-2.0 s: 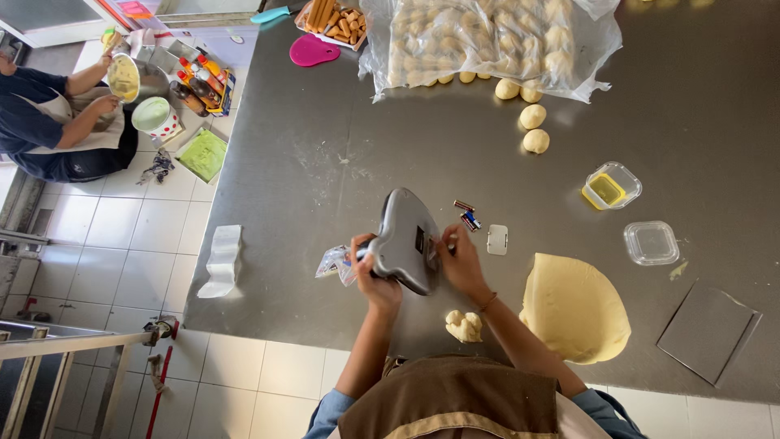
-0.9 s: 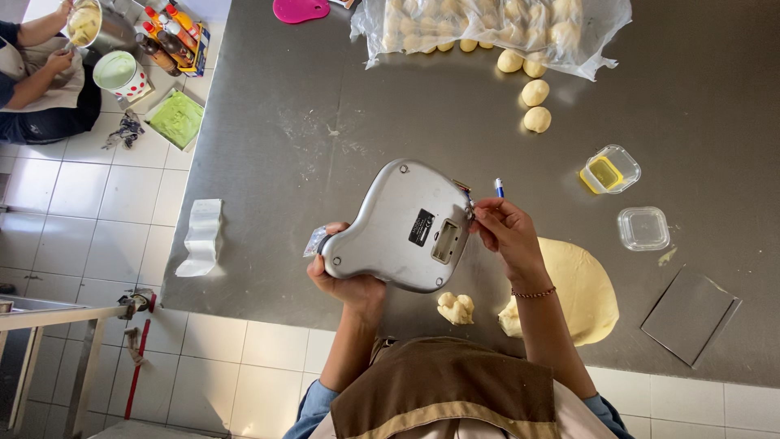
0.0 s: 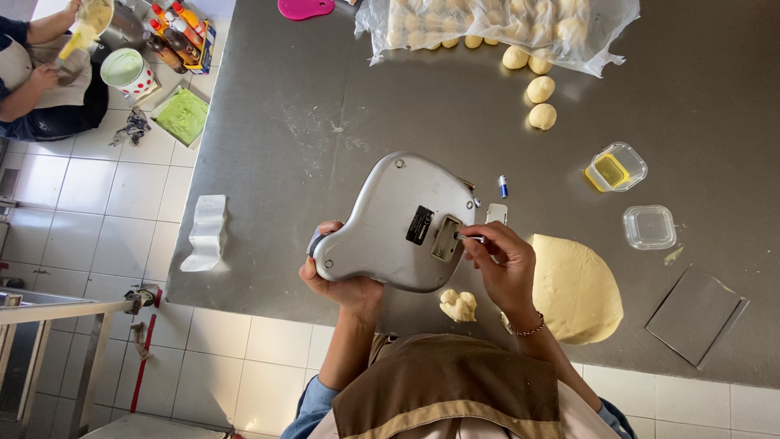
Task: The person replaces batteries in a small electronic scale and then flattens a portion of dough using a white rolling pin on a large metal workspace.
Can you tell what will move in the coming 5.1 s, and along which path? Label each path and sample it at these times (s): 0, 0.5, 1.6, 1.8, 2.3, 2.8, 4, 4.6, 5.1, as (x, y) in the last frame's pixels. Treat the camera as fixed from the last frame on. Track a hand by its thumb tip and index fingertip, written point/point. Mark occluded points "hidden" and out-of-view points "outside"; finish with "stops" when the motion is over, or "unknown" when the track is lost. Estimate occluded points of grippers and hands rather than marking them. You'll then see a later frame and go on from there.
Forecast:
silver and black digital kitchen scale: (396, 223) (395, 224) (405, 228) (410, 229) (423, 226) (420, 218) (396, 224) (401, 226) (407, 229)
dark brown battery: hidden hidden hidden hidden hidden hidden (461, 233) (447, 242) hidden
left hand: (308, 259)/(333, 230) (308, 263)/(333, 233) (308, 260)/(335, 234) (310, 254)/(336, 230) (376, 234)/(381, 216) (364, 224)/(376, 220) (309, 244)/(337, 226) (315, 251)/(339, 231) (311, 252)/(343, 233)
right hand: (465, 241)/(462, 231) (473, 238)/(482, 221) (462, 241)/(473, 229) (470, 236)/(472, 235) (467, 222)/(463, 202) (398, 259)/(401, 246) (463, 227)/(466, 209) (444, 255)/(445, 239) (437, 266)/(467, 188)

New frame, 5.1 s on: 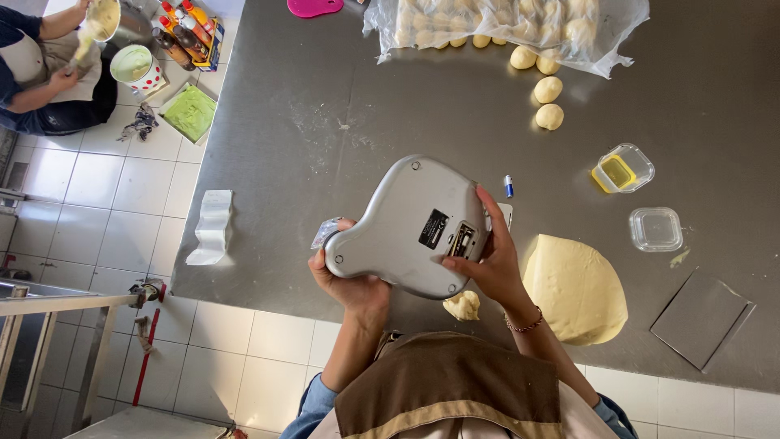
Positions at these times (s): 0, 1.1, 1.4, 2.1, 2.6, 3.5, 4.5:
silver and black digital kitchen scale: (412, 228) (423, 223) (424, 224) (431, 241) (441, 251) (439, 242) (423, 228)
left hand: (317, 248)/(349, 230) (485, 265)/(462, 244) (482, 277)/(460, 235) (488, 298)/(464, 260) (493, 316)/(478, 275) (489, 299)/(471, 264) (485, 279)/(460, 240)
right hand: (441, 266)/(473, 189) (487, 250)/(487, 233) (495, 270)/(493, 250) (477, 229)/(448, 242) (473, 248)/(449, 254) (474, 241)/(455, 240) (486, 256)/(476, 260)

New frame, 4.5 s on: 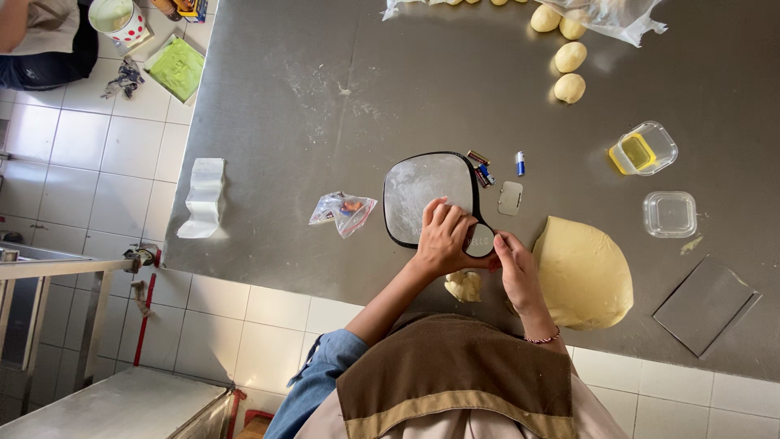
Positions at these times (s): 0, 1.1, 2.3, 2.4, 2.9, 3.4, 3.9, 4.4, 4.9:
left hand: (496, 260)/(472, 218) (491, 264)/(475, 220) (488, 260)/(460, 227) (490, 262)/(462, 229) (483, 250)/(459, 220) (481, 253)/(458, 220) (475, 255)/(460, 220) (471, 257)/(459, 220) (468, 257)/(459, 221)
right hand: (499, 236)/(486, 239) (504, 231)/(485, 250) (503, 229)/(478, 241) (499, 228)/(476, 236) (490, 231)/(482, 225) (487, 235)/(484, 227) (469, 247)/(486, 245) stops

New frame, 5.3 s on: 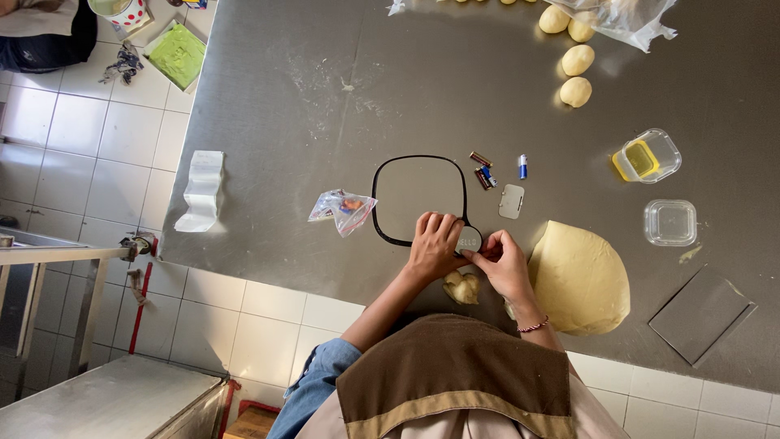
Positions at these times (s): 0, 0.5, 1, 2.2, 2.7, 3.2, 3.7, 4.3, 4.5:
small clear plastic bag of batteries: (342, 210) (342, 210) (344, 208) (360, 236) (365, 240) (372, 240) (350, 225) (325, 225) (325, 225)
pair of black batteries: hidden hidden hidden hidden hidden hidden (387, 215) (530, 232) (535, 245)
left hand: (469, 258)/(461, 222) (471, 257)/(461, 222) (337, 210)/(323, 197) (351, 240)/(338, 214) (353, 240)/(345, 234) (359, 237)/(355, 230) (324, 218)/(333, 225) (479, 255)/(464, 208) (485, 249)/(461, 211)
right hand: (466, 252)/(487, 250) (466, 252)/(487, 251) (498, 229)/(499, 235) (370, 245)/(362, 241) (372, 248)/(364, 246) (372, 251)/(366, 236) (390, 226)/(381, 227) (551, 212)/(525, 233) (553, 222)/(528, 247)

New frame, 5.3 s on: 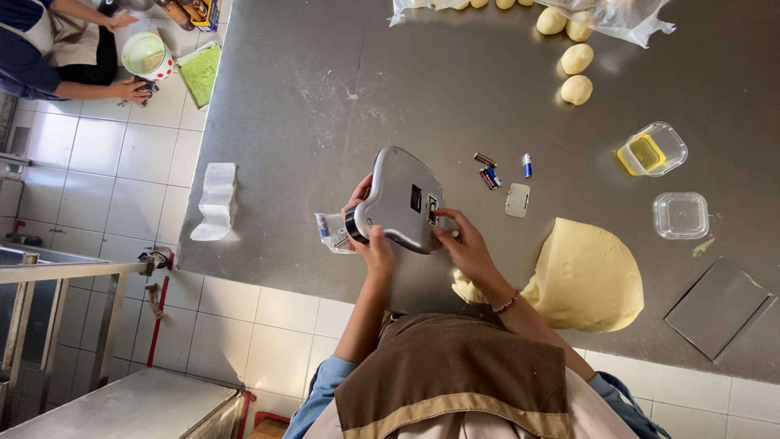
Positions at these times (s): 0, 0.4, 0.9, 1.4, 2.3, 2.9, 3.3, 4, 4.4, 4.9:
silver and black digital kitchen scale: (400, 201) (396, 199) (398, 202) (402, 206) (407, 205) (403, 208) (422, 208) (424, 200) (424, 196) (412, 214)
blue and silver battery: (492, 177) (492, 177) (492, 177) (492, 177) (492, 177) (492, 177) (492, 177) (492, 177) (528, 100) hidden
dark brown battery: hidden hidden hidden hidden hidden hidden hidden (497, 161) (499, 177) (499, 177)
pair of black batteries: (448, 232) (444, 208) (446, 204) (450, 202) (454, 204) (454, 213) hidden hidden hidden hidden
left hand: (366, 220)/(367, 197) (379, 220)/(360, 203) (381, 220)/(363, 204) (392, 225)/(374, 208) (396, 224)/(379, 207) (392, 226)/(375, 207) (431, 232)/(412, 213) (461, 249)/(451, 224) (483, 256)/(464, 210) (477, 197)/(514, 108)
right hand: (435, 229)/(432, 215) (433, 203)/(433, 198) (433, 201)/(443, 199) (435, 200)/(443, 209) (442, 206)/(440, 200) (441, 207)/(444, 218) (443, 208)/(445, 213) (494, 161)/(505, 168) (538, 102)/(542, 115) (522, 124)/(528, 116)

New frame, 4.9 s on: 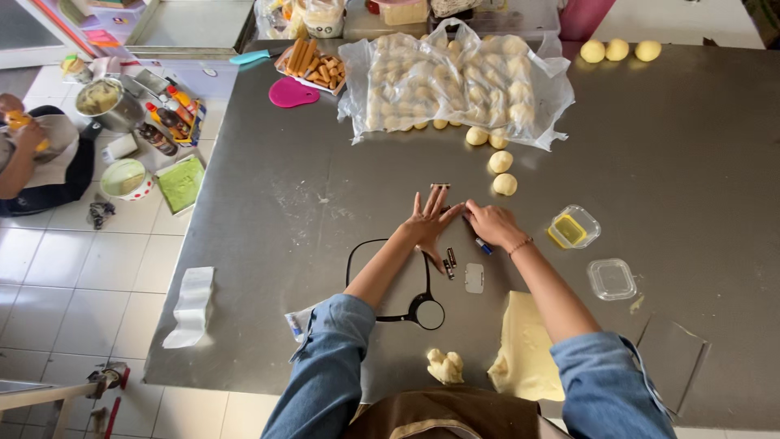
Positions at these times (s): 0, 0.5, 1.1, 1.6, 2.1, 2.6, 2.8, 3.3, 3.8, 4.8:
brown and copper battery: (440, 185) (469, 180) (490, 210) (502, 230) stops
black battery: (448, 268) (471, 246) (485, 237) (478, 232) (475, 247) stops
dark brown battery: (452, 257) (468, 237) hidden hidden hidden hidden hidden hidden hidden hidden
pair of black batteries: hidden hidden hidden hidden (478, 315) (431, 364) (443, 366) (467, 369) (470, 353) (388, 377)
left hand: (439, 274)/(458, 200) (469, 260)/(478, 191) (492, 251)/(497, 209) (485, 242)/(486, 205) (478, 325)/(475, 297) (416, 364)/(420, 360) (421, 430)/(420, 429) outside outside (382, 368)/(396, 380)
right hand: (466, 212)/(470, 206) (464, 268)/(481, 234) (488, 250)/(509, 214) (502, 239)/(501, 230) (495, 299)/(465, 303) (452, 347)/(431, 347) (461, 361)/(449, 361) (465, 352)/(464, 357) (473, 347)/(456, 341) outside

